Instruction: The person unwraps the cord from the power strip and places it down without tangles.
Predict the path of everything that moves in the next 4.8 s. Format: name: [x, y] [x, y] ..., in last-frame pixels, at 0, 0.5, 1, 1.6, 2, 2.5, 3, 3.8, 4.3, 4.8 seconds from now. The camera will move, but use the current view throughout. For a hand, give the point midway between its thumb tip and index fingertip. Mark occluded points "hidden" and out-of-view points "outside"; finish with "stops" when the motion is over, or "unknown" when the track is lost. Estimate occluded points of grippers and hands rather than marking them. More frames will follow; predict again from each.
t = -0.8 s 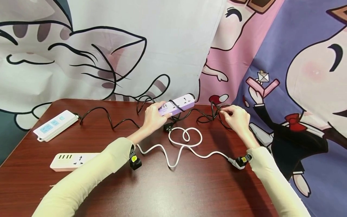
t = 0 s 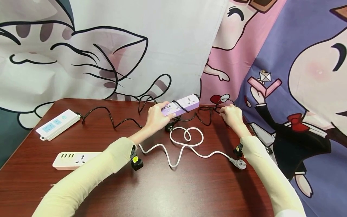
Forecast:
purple and white power strip: [181, 105] [183, 107] [185, 108] [187, 111] [187, 112] [187, 114] [181, 111] [178, 109] [183, 109] [186, 107]
black cord of purple power strip: [214, 110] [211, 113] [207, 115] [207, 115] [208, 108] [205, 102] [212, 103] [224, 108] [222, 110] [220, 113]
left hand: [172, 108] [174, 110] [177, 111] [177, 113] [178, 114] [177, 115] [173, 113] [170, 111] [175, 111] [178, 109]
right hand: [220, 113] [216, 115] [195, 122] [195, 118] [203, 111] [204, 101] [213, 102] [233, 108] [220, 115] [209, 117]

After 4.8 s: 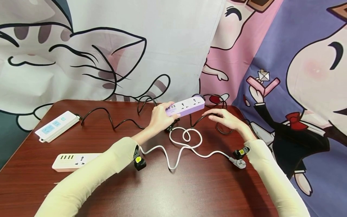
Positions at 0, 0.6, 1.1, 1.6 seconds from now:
purple and white power strip: [185, 107] [187, 110] [198, 113] [200, 119]
black cord of purple power strip: [219, 113] [225, 111] [229, 112] [228, 113]
left hand: [177, 109] [179, 110] [190, 113] [193, 119]
right hand: [208, 117] [234, 110] [247, 113] [241, 117]

